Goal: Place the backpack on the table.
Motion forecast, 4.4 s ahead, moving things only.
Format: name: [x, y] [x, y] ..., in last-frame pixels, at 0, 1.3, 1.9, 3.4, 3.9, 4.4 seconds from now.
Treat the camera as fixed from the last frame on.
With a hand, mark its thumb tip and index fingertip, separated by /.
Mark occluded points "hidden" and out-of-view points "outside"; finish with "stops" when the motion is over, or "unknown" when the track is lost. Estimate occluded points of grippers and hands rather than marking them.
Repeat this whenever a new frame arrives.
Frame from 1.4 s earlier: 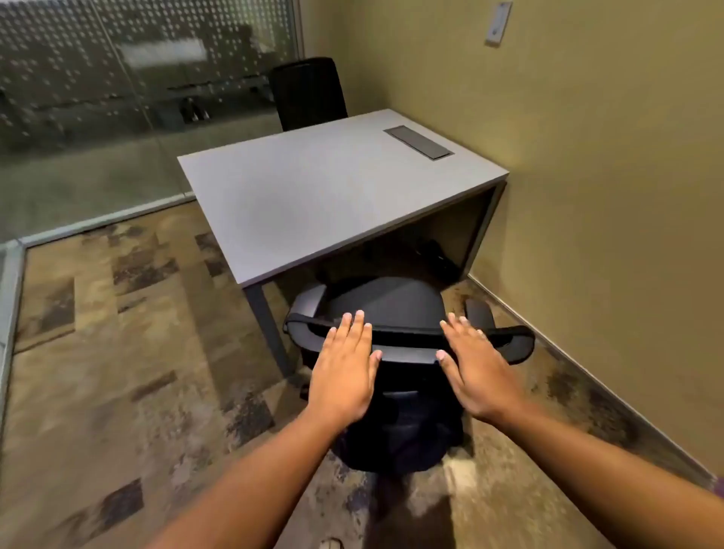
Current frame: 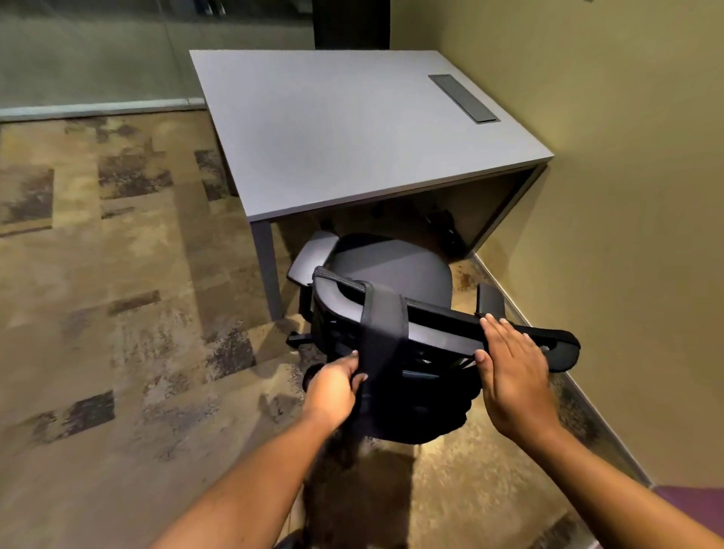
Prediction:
black backpack: [405, 398] [350, 420] [355, 435] hidden hidden hidden
black office chair with armrests: [413, 303] [391, 287] stops
left hand: [361, 373]/[366, 359] [312, 430]/[295, 421] [335, 409]/[308, 411] unknown
right hand: [481, 347]/[482, 318] [271, 330]/[263, 317] [439, 465]/[446, 368] unknown

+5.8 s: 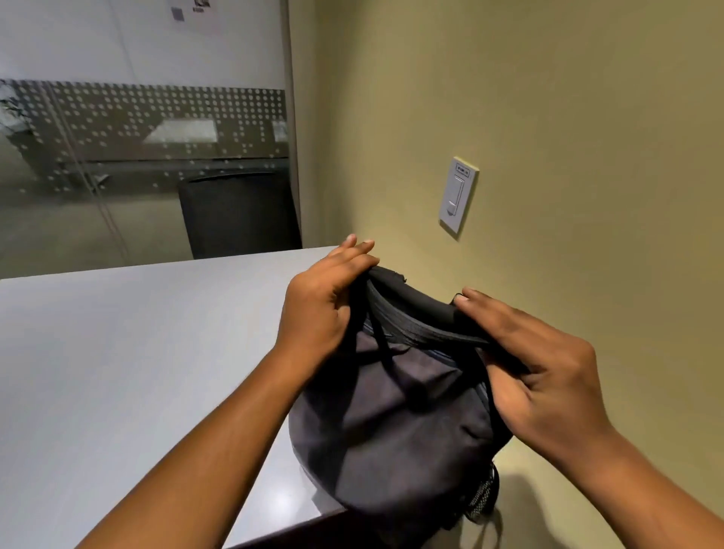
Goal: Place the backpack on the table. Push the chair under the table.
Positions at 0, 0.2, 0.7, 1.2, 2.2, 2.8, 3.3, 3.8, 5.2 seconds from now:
black backpack: [396, 413] [397, 376] [420, 340] [422, 345] [422, 342] [397, 374] stops
left hand: [332, 291]/[369, 255] [365, 272]/[385, 247] [375, 396]/[351, 381] [390, 412]/[366, 397] [363, 414]/[348, 389] outside unknown
right hand: [488, 345]/[462, 302] [470, 324]/[447, 288] [411, 379]/[397, 363] [431, 392]/[427, 369] [416, 401]/[414, 376] outside unknown

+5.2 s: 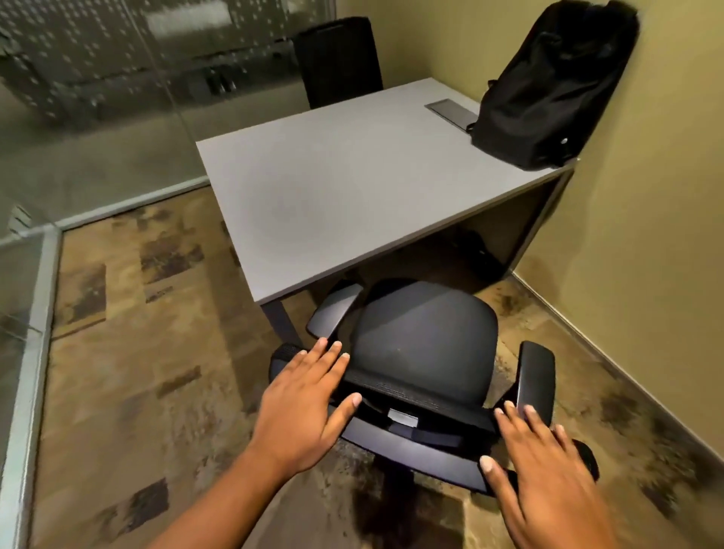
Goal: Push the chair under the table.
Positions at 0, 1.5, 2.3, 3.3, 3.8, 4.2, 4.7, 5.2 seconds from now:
black office chair with armrests: [419, 379] [428, 333] [425, 310] [436, 289] [417, 283] [413, 281] [419, 275] [419, 273]
left hand: [356, 389]/[345, 352] [448, 326]/[424, 310] [461, 264]/[435, 264] [464, 222]/[436, 224] [460, 207]/[433, 206] [452, 197]/[427, 200] [439, 193]/[415, 196] [439, 191]/[416, 195]
right hand: [499, 452]/[493, 389] [573, 332]/[562, 317] [551, 247]/[536, 237] [534, 199]/[518, 194] [522, 183]/[509, 181] [513, 175]/[501, 174] [504, 170]/[493, 170] [505, 167]/[494, 169]

